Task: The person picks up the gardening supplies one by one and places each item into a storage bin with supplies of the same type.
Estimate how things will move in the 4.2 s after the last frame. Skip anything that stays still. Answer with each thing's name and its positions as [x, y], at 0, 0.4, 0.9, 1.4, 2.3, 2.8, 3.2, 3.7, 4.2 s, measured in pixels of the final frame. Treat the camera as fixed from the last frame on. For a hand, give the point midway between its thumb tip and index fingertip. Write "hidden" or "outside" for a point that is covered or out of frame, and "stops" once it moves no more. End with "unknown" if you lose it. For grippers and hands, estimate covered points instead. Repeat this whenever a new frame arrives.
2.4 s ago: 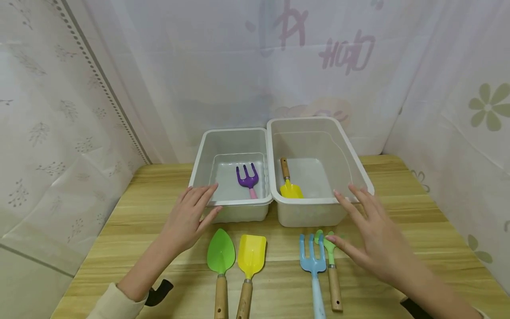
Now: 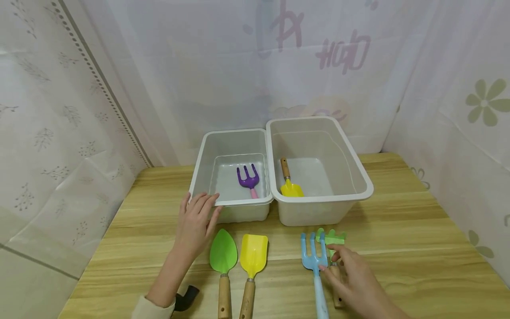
green hand rake with wooden handle: [334, 264] [334, 264] [334, 264] [334, 264] [342, 263] [343, 260] [347, 259] [348, 258] [349, 256]
right hand: [317, 258] [316, 260] [322, 262] [322, 262] [330, 258] [331, 256] [336, 255] [338, 252] [339, 251]

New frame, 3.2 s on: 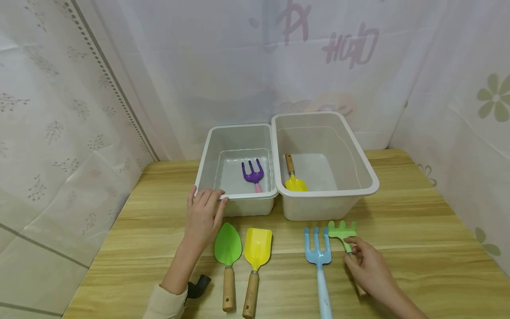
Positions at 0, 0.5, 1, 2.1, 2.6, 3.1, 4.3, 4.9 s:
green hand rake with wooden handle: [351, 254] [352, 253] [353, 251] [346, 249] [342, 250] [339, 250] [328, 235] [324, 224]
right hand: [340, 250] [342, 248] [343, 246] [333, 244] [327, 244] [324, 244] [311, 229] [308, 218]

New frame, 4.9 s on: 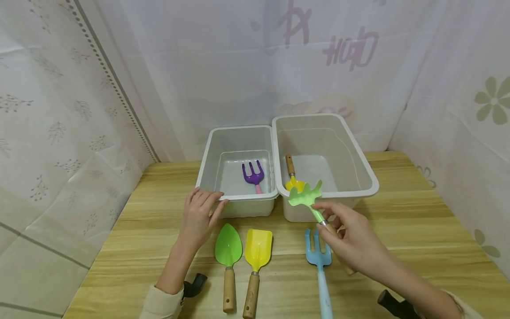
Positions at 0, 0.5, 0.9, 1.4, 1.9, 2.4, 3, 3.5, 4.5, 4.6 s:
green hand rake with wooden handle: [324, 224] [320, 217] [316, 211] [310, 203] [306, 196] [299, 187] [294, 179] [289, 174] [280, 164] [278, 163]
right hand: [309, 219] [306, 212] [304, 207] [298, 200] [292, 192] [287, 183] [283, 175] [277, 170] [268, 160] [267, 159]

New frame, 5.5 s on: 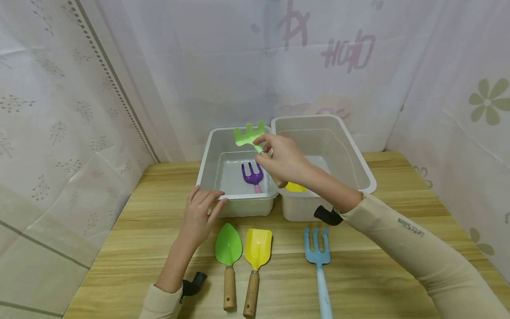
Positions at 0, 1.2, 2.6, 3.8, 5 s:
green hand rake with wooden handle: [262, 153] [256, 146] [252, 143] [237, 187] [237, 187]
right hand: [250, 150] [243, 142] [238, 139] [241, 146] [243, 145]

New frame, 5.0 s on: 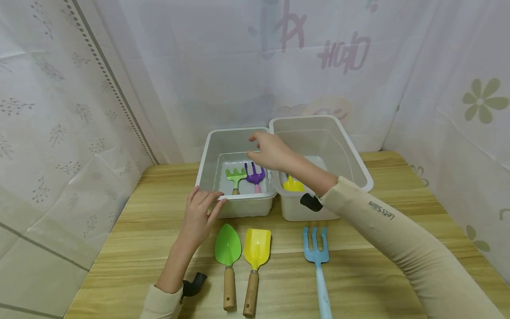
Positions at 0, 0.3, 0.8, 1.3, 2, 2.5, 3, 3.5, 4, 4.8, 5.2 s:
right hand: [241, 146] [240, 148] [243, 151] [248, 155] [252, 161] [256, 168] [265, 178] [272, 191] [278, 200] [286, 208] [290, 213]

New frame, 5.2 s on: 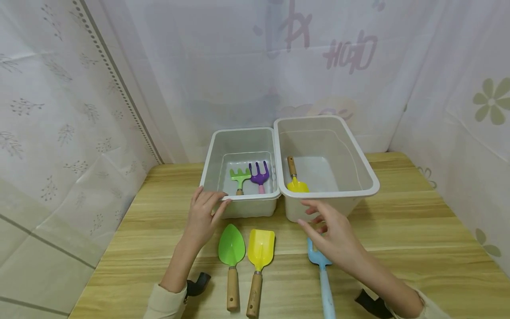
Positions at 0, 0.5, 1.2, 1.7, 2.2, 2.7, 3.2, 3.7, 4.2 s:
right hand: [295, 214] [303, 223] [314, 235] [315, 240] [312, 246] [311, 254] [315, 257] [316, 254] [314, 252]

